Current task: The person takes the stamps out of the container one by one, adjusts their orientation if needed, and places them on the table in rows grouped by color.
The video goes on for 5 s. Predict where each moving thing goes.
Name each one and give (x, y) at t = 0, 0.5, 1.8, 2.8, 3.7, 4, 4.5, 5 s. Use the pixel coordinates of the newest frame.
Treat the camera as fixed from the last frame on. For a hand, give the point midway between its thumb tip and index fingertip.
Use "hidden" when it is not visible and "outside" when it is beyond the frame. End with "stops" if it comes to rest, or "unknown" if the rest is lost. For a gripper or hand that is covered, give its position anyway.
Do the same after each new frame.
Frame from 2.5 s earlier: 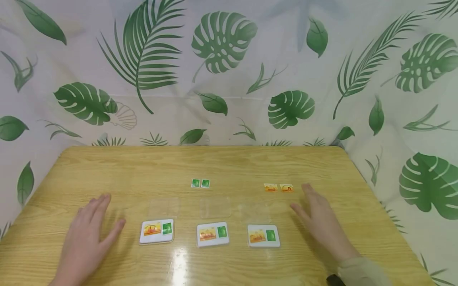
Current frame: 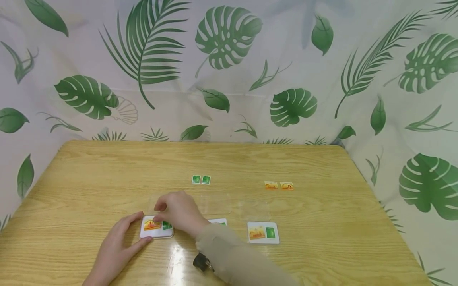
orange-yellow stamp: (152, 225) (152, 224) (152, 220) (151, 219) (159, 217) (170, 215) (202, 204) (236, 191)
right hand: (168, 210) (166, 213) (167, 211) (165, 210) (173, 206) (183, 204) (212, 195) (243, 182)

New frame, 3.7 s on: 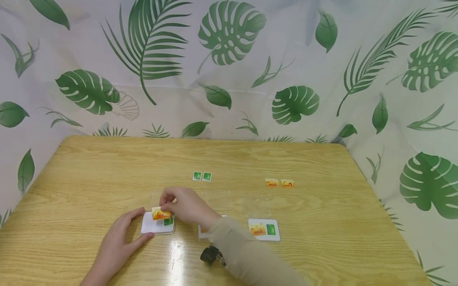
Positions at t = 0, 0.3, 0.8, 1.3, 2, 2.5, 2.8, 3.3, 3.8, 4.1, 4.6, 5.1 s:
orange-yellow stamp: (161, 213) (172, 211) (204, 201) (237, 188) (254, 181) (258, 180) stops
right hand: (174, 202) (185, 200) (213, 192) (244, 180) (260, 173) (264, 172) stops

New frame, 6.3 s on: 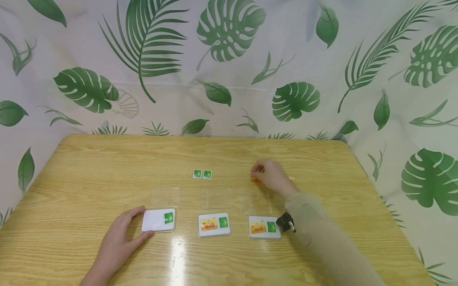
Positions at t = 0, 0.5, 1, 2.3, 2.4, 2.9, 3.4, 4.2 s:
right hand: (257, 171) (244, 173) (231, 177) (194, 194) (191, 195) (181, 205) (179, 209) (180, 210)

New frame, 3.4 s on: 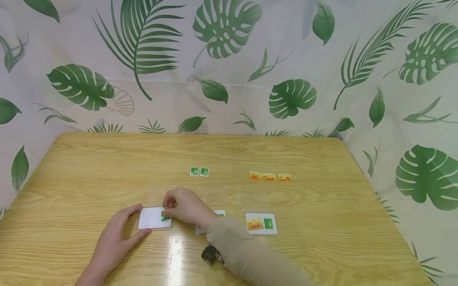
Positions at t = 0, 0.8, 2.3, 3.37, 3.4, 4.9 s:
green stamp: (166, 216) (166, 215) (169, 214) (171, 212) (171, 213) (181, 180)
right hand: (176, 207) (177, 208) (180, 207) (183, 202) (183, 202) (194, 173)

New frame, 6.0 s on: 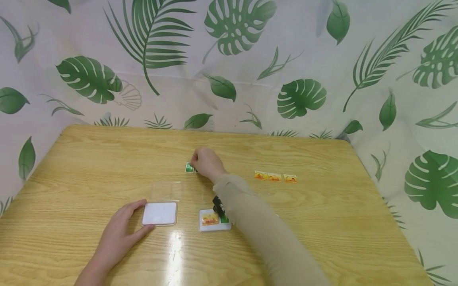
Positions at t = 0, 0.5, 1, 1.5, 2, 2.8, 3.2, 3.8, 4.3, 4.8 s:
left hand: (165, 207) (164, 208) (164, 208) (164, 207) (165, 208) (170, 205) (192, 207) (216, 210) stops
right hand: (203, 162) (202, 162) (201, 163) (200, 161) (199, 165) (211, 182) (217, 190) (223, 204) (222, 209) (222, 210)

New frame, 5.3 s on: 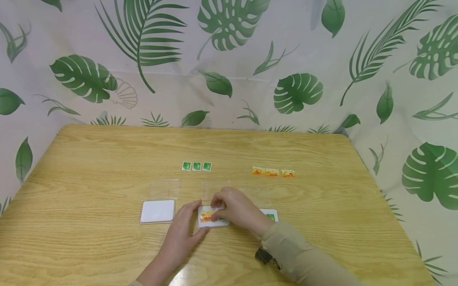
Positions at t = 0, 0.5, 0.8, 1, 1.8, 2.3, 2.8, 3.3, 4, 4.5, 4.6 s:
orange-yellow stamp: (208, 216) (208, 216) (208, 216) (209, 216) (211, 213) (219, 202) (234, 184) (242, 172) (245, 169) stops
right hand: (220, 207) (220, 209) (221, 209) (220, 209) (224, 205) (231, 196) (244, 179) (251, 167) stops

